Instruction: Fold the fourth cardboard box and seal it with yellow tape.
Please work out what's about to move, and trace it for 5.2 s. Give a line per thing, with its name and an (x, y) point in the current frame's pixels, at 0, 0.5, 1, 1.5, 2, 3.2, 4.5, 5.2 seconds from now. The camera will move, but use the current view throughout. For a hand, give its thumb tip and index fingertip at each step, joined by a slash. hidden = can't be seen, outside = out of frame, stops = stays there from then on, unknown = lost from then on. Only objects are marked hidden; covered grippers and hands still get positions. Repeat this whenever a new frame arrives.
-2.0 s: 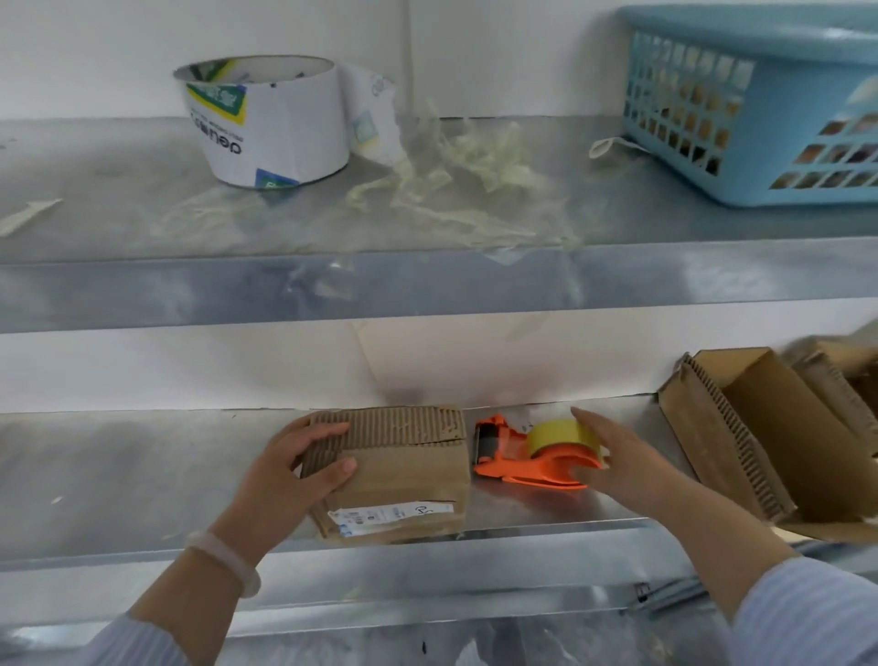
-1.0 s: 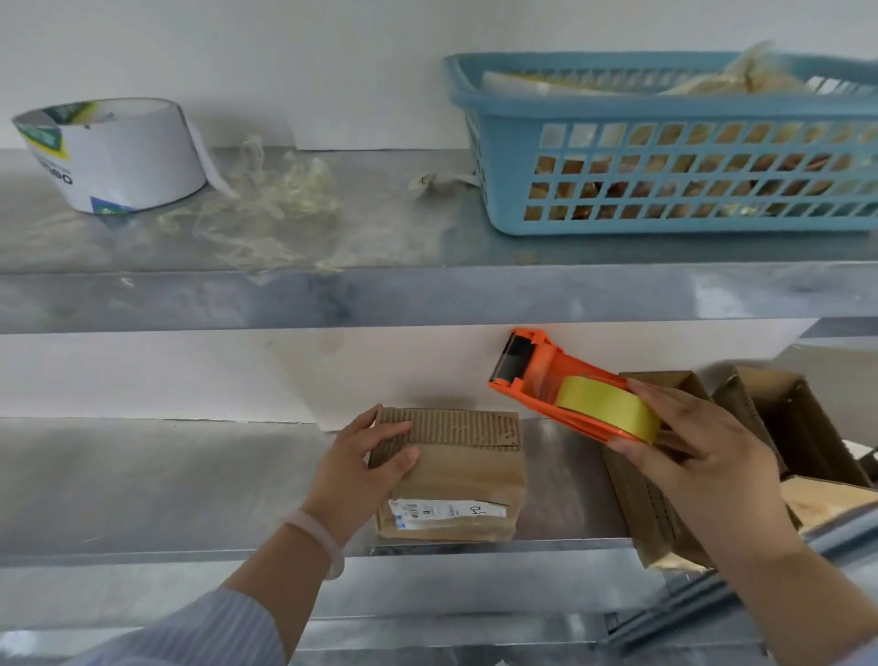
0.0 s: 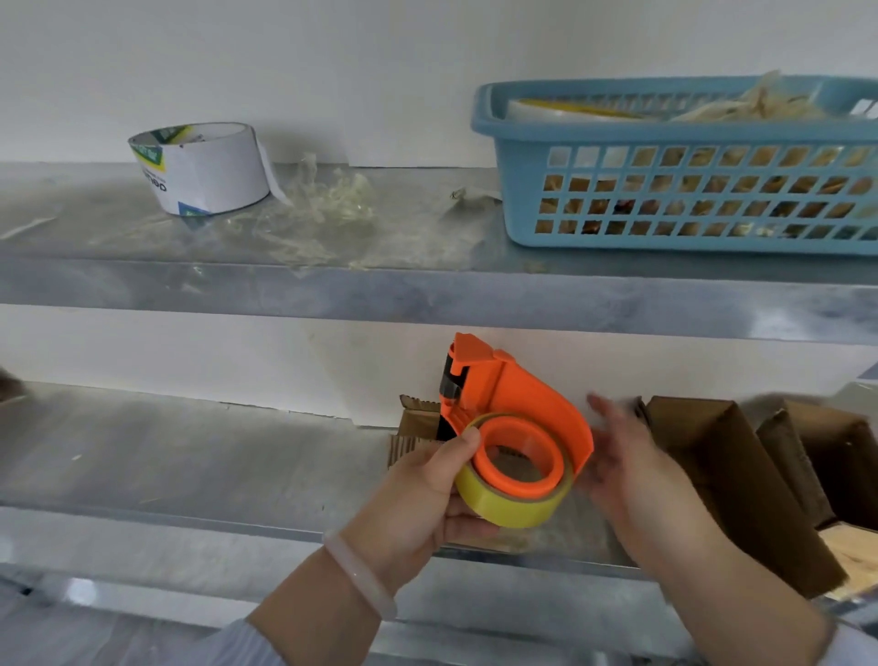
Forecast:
small cardboard box with white label: (446, 474) (446, 474) (466, 487) (482, 483) (517, 487) stops
orange tape dispenser: (516, 415) (538, 412) (594, 410) (533, 398) (487, 412) (501, 413) (572, 431) (559, 449)
yellow tape roll: (514, 471) (535, 470) (594, 453) (541, 430) (507, 446) (532, 444) (618, 462) (640, 477)
left hand: (482, 431)/(513, 451) (493, 415)/(532, 439) (451, 448)/(433, 373) (476, 447)/(457, 426) (417, 367)/(435, 405) (368, 392)/(378, 393) (440, 396)/(445, 393) (435, 424)/(445, 429)
right hand: (606, 406)/(573, 397) (590, 419)/(527, 416) (624, 404)/(599, 400) (572, 375)/(545, 362) (531, 407)/(506, 391) (538, 402)/(511, 383) (587, 407)/(571, 395) (558, 434)/(549, 412)

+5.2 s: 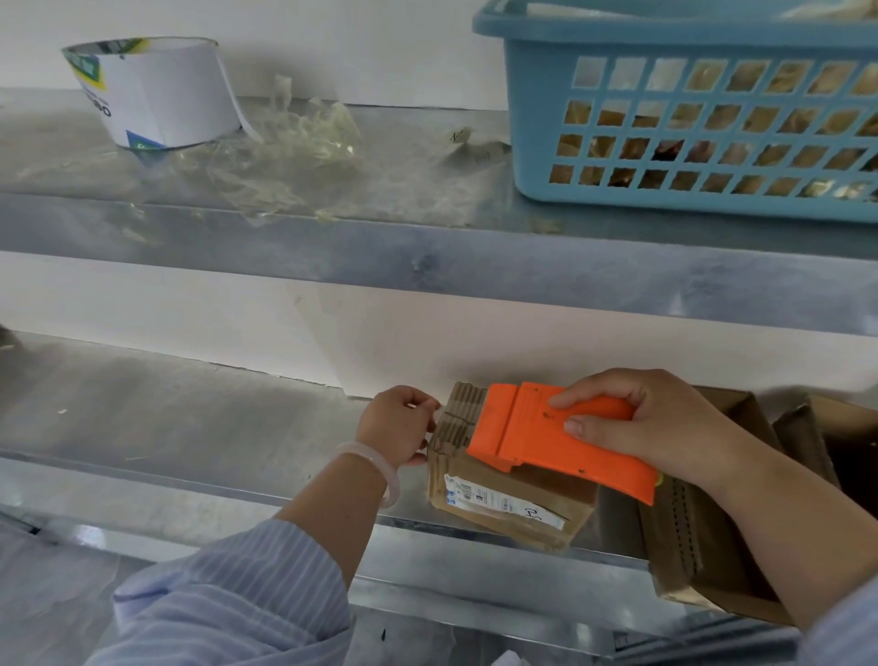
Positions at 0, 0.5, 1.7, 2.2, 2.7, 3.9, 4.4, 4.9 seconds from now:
small cardboard box with white label: (510, 472) (512, 472) (436, 458) (423, 456) (435, 451) (399, 443) (396, 444) (393, 449)
orange tape dispenser: (560, 437) (561, 438) (532, 439) (532, 432) (619, 444) (630, 478) (515, 480) (505, 479)
yellow tape roll: (648, 474) (651, 476) hidden (576, 469) (657, 482) (686, 527) hidden hidden
left hand: (429, 399)/(438, 405) (444, 414)/(452, 423) (386, 402)/(393, 369) (447, 472)/(446, 388) (438, 470)/(444, 390) (460, 410)/(457, 364) stops
right hand: (559, 421)/(551, 396) (564, 422)/(550, 395) (546, 429)/(528, 404) (548, 417)/(530, 395) (641, 430)/(603, 405) (625, 470)/(608, 439) (498, 461)/(492, 436) (491, 451)/(487, 443)

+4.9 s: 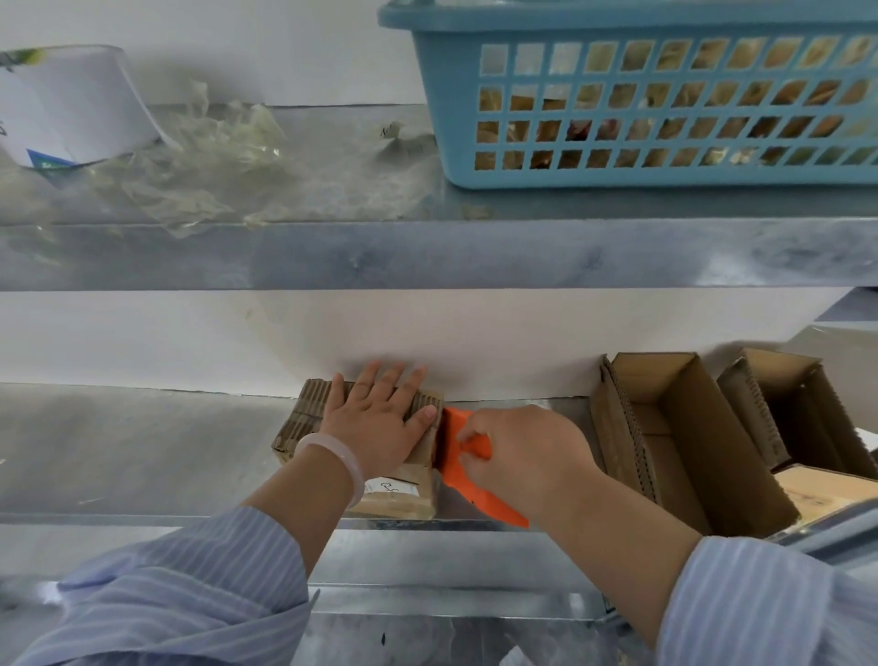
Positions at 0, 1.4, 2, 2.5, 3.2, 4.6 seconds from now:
small cardboard box with white label: (361, 449) (338, 448) (338, 444) (337, 440) (346, 442) (330, 438)
orange tape dispenser: (477, 464) (503, 450) (494, 465) stops
left hand: (428, 401)/(421, 359) (407, 399)/(395, 357) (358, 384)/(365, 346) (339, 433)/(335, 385) (291, 401)/(285, 368) (291, 439)/(275, 389)
right hand: (461, 439)/(457, 431) (516, 526)/(511, 528) (447, 491)/(440, 434) (373, 416)/(417, 377) (408, 402)/(418, 390) (374, 418)/(398, 381)

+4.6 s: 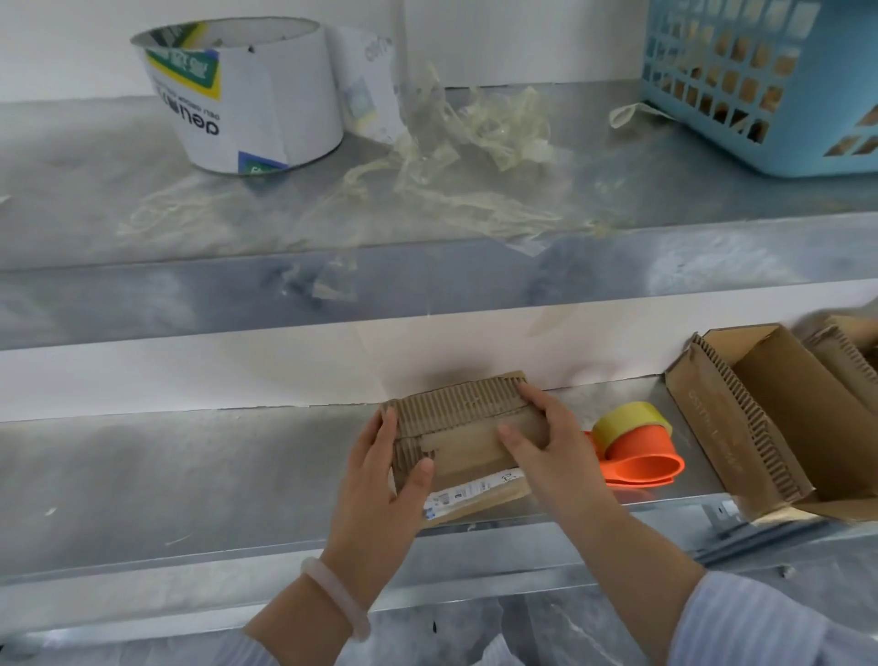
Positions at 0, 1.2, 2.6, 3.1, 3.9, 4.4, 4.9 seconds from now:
small cardboard box with white label: (461, 446) (492, 446) (523, 443) stops
orange tape dispenser: (626, 457) (624, 459) (769, 424) (728, 427) (735, 416) (669, 436) (668, 426)
yellow tape roll: (630, 424) (638, 452) (709, 465) (677, 467) (668, 456) (642, 446) (648, 448)
left hand: (426, 452)/(389, 400) (502, 528)/(461, 461) (703, 441)/(704, 435) (654, 436)/(649, 437) (661, 438)/(656, 404) (686, 463)/(595, 407) (635, 476)/(606, 407)
right hand: (503, 421)/(517, 380) (654, 472)/(648, 426) (701, 493)/(706, 424) (673, 483)/(662, 432) (667, 477)/(660, 425) (654, 455)/(650, 423) (646, 442)/(648, 436)

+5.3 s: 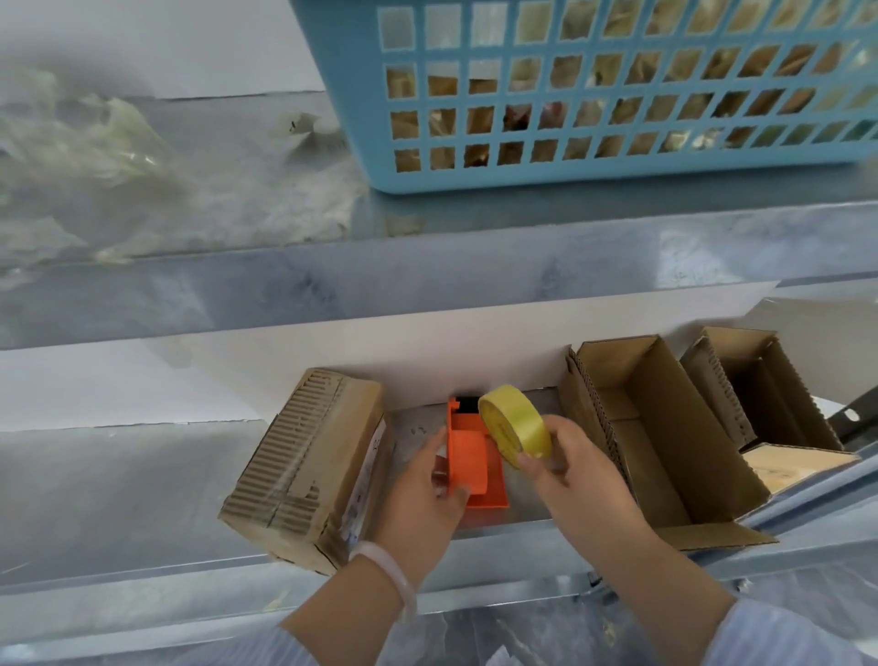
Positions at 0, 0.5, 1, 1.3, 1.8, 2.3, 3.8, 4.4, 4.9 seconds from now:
orange tape dispenser: (475, 456) (482, 475) stops
yellow tape roll: (514, 426) (502, 437) (499, 457) (488, 460) (506, 480) (523, 482) (525, 485) (531, 491) (534, 490)
left hand: (467, 481)/(447, 421) (506, 437)/(488, 390) (494, 442)/(486, 401) (505, 441)/(501, 430) (482, 448)/(503, 414) (489, 455)/(514, 415) (526, 462)/(532, 473) (507, 498)/(539, 495) (543, 488)/(552, 475)
right hand: (519, 452)/(521, 433) (500, 480)/(493, 437) (500, 497)/(482, 432) (490, 493)/(499, 434) (539, 455)/(511, 422) (550, 434)/(512, 411) (524, 474)/(509, 430) (544, 395)/(525, 438) (549, 397)/(529, 438)

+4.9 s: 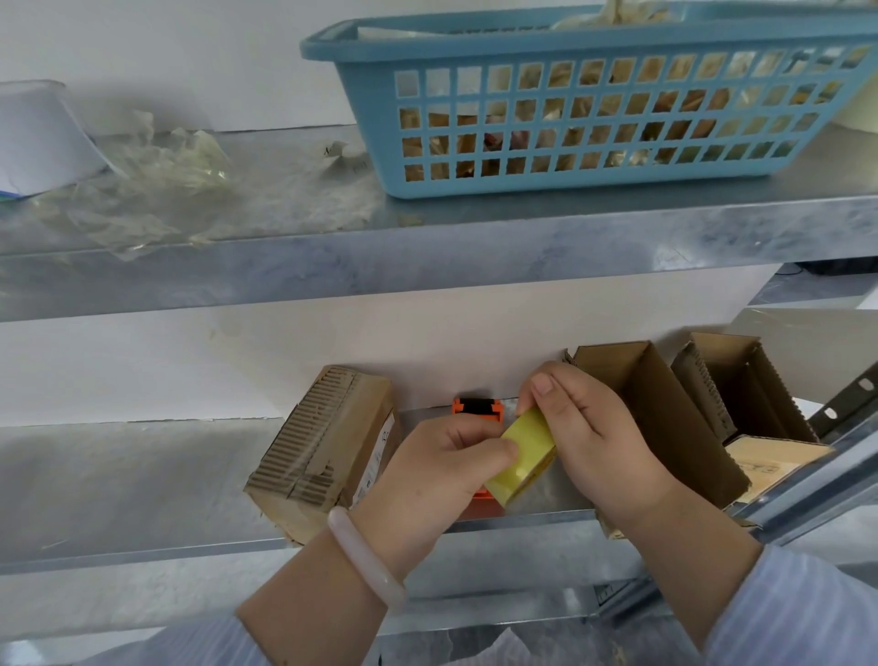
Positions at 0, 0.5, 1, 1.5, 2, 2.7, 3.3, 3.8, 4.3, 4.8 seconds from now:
yellow tape roll: (521, 456) (524, 448) (519, 446) (517, 445) (520, 447) (523, 449) (519, 450) (523, 445) (530, 405) (533, 402)
left hand: (527, 447)/(538, 445) (518, 456)/(542, 446) (501, 465)/(532, 455) (526, 456)/(536, 453) (528, 446)/(539, 446) (510, 446)/(535, 447) (507, 436)/(498, 453) (483, 439)/(534, 418) (492, 402)/(488, 407) (493, 393)/(492, 391)
right hand: (535, 376)/(519, 413) (540, 374)/(523, 408) (536, 372)/(521, 408) (536, 371)/(518, 406) (541, 371)/(522, 407) (547, 373)/(526, 408) (543, 373)/(522, 409) (552, 373)/(528, 404) (527, 403)/(534, 388) (527, 409)/(535, 394)

